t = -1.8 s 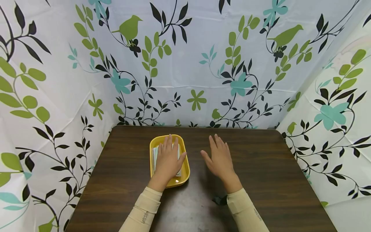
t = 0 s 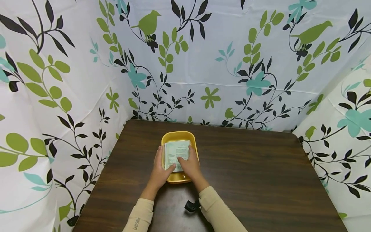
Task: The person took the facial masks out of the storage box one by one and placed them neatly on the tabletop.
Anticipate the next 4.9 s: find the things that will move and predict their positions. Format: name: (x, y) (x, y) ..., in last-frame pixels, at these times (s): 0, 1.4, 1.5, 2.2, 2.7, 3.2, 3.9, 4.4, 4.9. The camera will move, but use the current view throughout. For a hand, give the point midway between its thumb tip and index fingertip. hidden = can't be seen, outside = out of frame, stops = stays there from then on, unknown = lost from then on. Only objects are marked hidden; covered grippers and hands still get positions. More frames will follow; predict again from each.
mint green facial mask packet: (177, 156) (178, 158) (178, 158) (196, 141) (218, 142) (225, 153) stops
left hand: (166, 155) (172, 163) (172, 164) unknown
right hand: (181, 150) (175, 154) (176, 155) (198, 137) (221, 138) (227, 148) (227, 149) (227, 150) (229, 148)

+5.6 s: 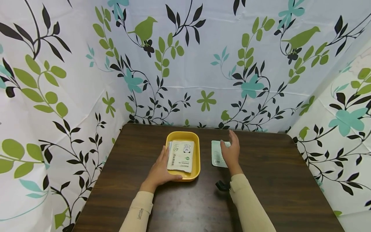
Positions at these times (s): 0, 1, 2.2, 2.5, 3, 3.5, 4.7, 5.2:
cream facial mask packet: (181, 156) (181, 156) (179, 155) (178, 154) (179, 154) (180, 153) (196, 130) (219, 122)
right hand: (222, 135) (190, 136) (183, 150) (183, 148) (178, 151) (180, 152) (199, 129) (221, 121)

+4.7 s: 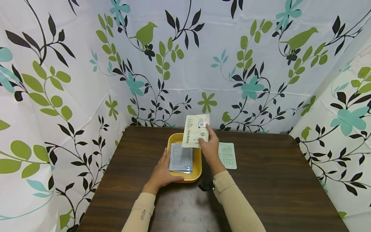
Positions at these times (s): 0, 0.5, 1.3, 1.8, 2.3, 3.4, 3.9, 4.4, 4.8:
cream facial mask packet: (196, 131) (217, 122) (239, 129) (244, 138) (243, 148) (242, 154) stops
right hand: (200, 131) (221, 122) (245, 129) (249, 137) (246, 146) (246, 153) (246, 154) stops

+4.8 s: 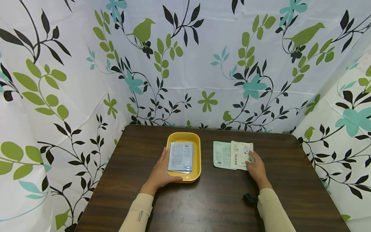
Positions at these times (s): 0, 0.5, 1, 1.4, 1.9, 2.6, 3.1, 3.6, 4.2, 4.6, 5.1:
right hand: (245, 156) (244, 156) (245, 156) (245, 156) (248, 145) (242, 128) (232, 127) (213, 131) (194, 140) (187, 145) (183, 148)

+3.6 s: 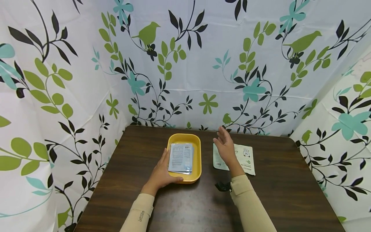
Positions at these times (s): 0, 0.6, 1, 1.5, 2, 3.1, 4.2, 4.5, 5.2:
pale blue facial mask packet with printed text: (181, 157) (181, 157) (181, 157) (180, 158) (181, 158) (179, 156) (185, 146) (191, 142) (206, 138)
right hand: (214, 132) (195, 141) (188, 145) (184, 149) (183, 151) (179, 154) (188, 145) (194, 142) (211, 137)

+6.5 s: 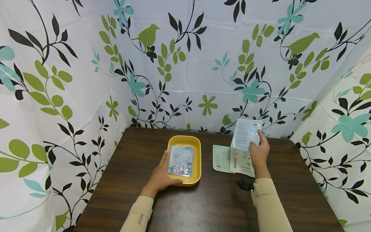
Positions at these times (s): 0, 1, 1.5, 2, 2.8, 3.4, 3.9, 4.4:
pale blue facial mask packet with printed text: (246, 135) (262, 156) (260, 162) (261, 163) stops
right hand: (253, 136) (266, 155) (265, 160) (265, 163) (264, 165) (265, 165) (268, 170) (248, 161)

